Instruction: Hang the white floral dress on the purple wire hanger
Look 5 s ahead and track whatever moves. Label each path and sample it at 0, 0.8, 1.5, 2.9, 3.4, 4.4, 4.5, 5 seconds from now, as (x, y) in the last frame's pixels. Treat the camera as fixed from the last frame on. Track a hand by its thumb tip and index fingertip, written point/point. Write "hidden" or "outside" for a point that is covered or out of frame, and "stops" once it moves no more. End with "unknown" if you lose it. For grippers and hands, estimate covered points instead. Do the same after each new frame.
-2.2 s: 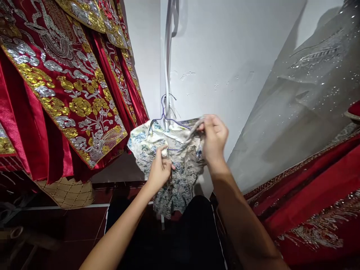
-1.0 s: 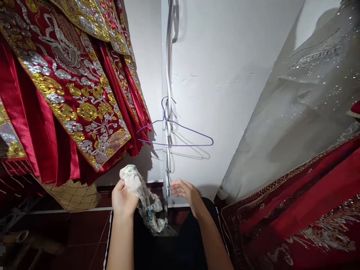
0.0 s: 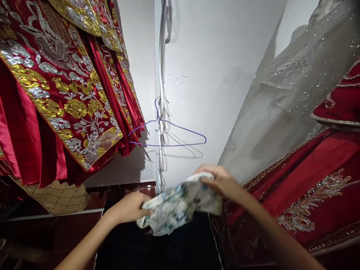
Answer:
white floral dress: (177, 206) (169, 175) (167, 170) (171, 179) (165, 174) (154, 175) (156, 174) (164, 171)
purple wire hanger: (164, 133) (164, 133) (164, 133) (183, 136) (165, 134) stops
left hand: (157, 211)/(147, 214) (129, 172)/(129, 178) (133, 136)/(133, 140) (128, 158)/(137, 159) (135, 179)/(136, 176) (115, 182)/(110, 179) (127, 184)/(122, 181) (165, 200)/(159, 190)
right hand: (202, 181)/(195, 180) (182, 133)/(174, 127) (190, 132)/(187, 130) (218, 150)/(216, 149) (215, 154)/(215, 150) (170, 193)/(169, 200) (168, 194)/(167, 202) (169, 185)/(172, 194)

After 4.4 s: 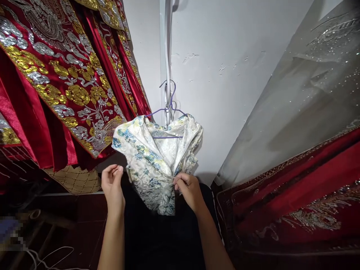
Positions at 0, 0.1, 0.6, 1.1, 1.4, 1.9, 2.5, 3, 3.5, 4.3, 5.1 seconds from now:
white floral dress: (160, 164) (162, 162) (170, 160) (170, 159) (172, 160) (164, 157) (174, 192) (173, 197) (160, 180) (175, 171) (177, 160)
left hand: (123, 168)/(118, 166) (134, 171)/(128, 168) (170, 187)/(165, 178) (172, 188)/(175, 184) (174, 124)/(178, 123) (109, 126)/(109, 124) (172, 169)/(176, 172) (168, 185)/(170, 193) (144, 175)/(141, 177) (144, 140)/(142, 144) (143, 114)/(141, 119)
right hand: (176, 181)/(174, 187) (174, 182)/(172, 189) (175, 173)/(178, 182) (186, 120)/(189, 128) (186, 124)/(184, 130) (173, 167)/(172, 175) (179, 164)/(170, 174) (181, 176)/(178, 178) (177, 139)/(175, 140) (197, 144)/(194, 146) (223, 127)/(214, 128)

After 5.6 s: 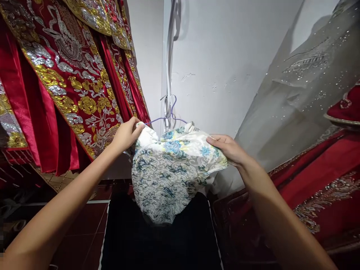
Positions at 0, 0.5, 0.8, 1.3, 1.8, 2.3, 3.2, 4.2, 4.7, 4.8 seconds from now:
white floral dress: (172, 167) (162, 200) (145, 198) (167, 160) (173, 169) (169, 164) (170, 167) (171, 178) (170, 194) (171, 200)
purple wire hanger: (170, 124) (152, 159) (146, 170) (167, 111) (168, 130) stops
left hand: (145, 127)/(142, 125) (158, 145)/(159, 147) (146, 170)/(140, 181) (161, 156)/(164, 146) (172, 185)/(173, 194) (176, 163)/(167, 160) (169, 137)/(165, 130) (146, 136)/(146, 131) (172, 187)/(169, 172) (163, 179)/(159, 163)
right hand: (210, 134)/(204, 138) (173, 209)/(166, 208) (185, 162)/(180, 153) (209, 114)/(206, 119) (232, 156)/(230, 154) (172, 185)/(173, 191) (175, 135)/(171, 136) unknown

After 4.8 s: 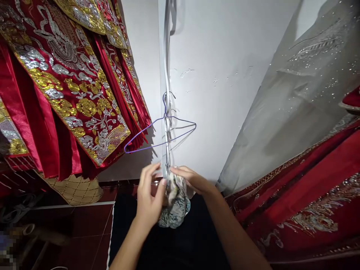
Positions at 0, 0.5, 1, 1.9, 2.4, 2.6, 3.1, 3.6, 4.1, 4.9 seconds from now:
white floral dress: (175, 201) (183, 190) (165, 188) (170, 173) (178, 171) (177, 168) (176, 159) (160, 205) (173, 167) (165, 165)
purple wire hanger: (164, 132) (164, 132) (164, 132) (164, 132) (164, 132) (164, 132) (165, 118) (153, 153) (185, 124) (169, 129)
left hand: (166, 180)/(162, 163) (171, 191)/(172, 172) (156, 204)/(152, 205) (152, 140)/(156, 133) (139, 135)/(139, 136) (149, 134)/(151, 127) (146, 127)/(144, 130) (168, 136)/(177, 145) (139, 150)/(149, 150) (150, 174)/(153, 175)
right hand: (169, 171)/(169, 182) (185, 161)/(176, 161) (173, 144)/(172, 135) (199, 147)/(197, 138) (224, 129)/(222, 133) unknown

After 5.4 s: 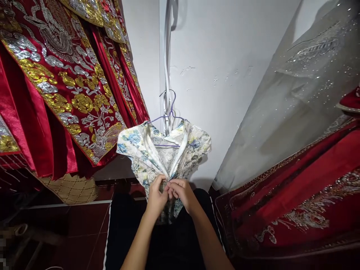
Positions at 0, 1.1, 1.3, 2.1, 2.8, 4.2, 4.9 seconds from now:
white floral dress: (165, 164) (167, 160) (170, 161) (172, 194) (164, 178) (173, 166) (164, 203)
purple wire hanger: (169, 127) (169, 127) (169, 127) (169, 127) (169, 127) (169, 127) (154, 159)
left hand: (169, 185)/(169, 184) (130, 126)/(134, 125) (138, 153)/(141, 156) (168, 164)/(172, 165) (132, 159)/(133, 161) (137, 132)/(137, 135) (165, 150)/(170, 160)
right hand: (168, 181)/(168, 191) (171, 155)/(171, 164) (169, 171)/(167, 181) (170, 185)/(166, 174) (188, 152)/(192, 155) (216, 128)/(207, 132) (184, 195)/(175, 196)

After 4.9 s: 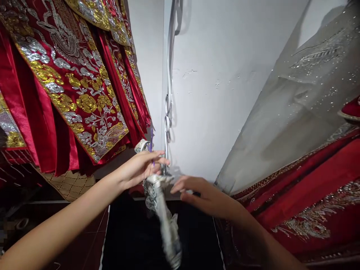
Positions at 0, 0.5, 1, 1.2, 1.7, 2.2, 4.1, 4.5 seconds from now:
white floral dress: (161, 202) (159, 175) (172, 170) (170, 166) (168, 162) (170, 166) (149, 200) (179, 184)
purple wire hanger: (153, 159) (148, 135) (169, 129) stops
left hand: (164, 150)/(169, 161) (135, 126)/(134, 115) (169, 174)/(168, 172) (174, 178)/(169, 181) (174, 181)/(175, 181) (171, 144)/(177, 142) (161, 179)/(159, 175) (166, 176)/(169, 177)
right hand: (181, 196)/(173, 196) (192, 132)/(189, 137) (215, 134)/(211, 138) (219, 137)/(219, 136) (175, 183)/(174, 184) (171, 191)/(174, 197) unknown

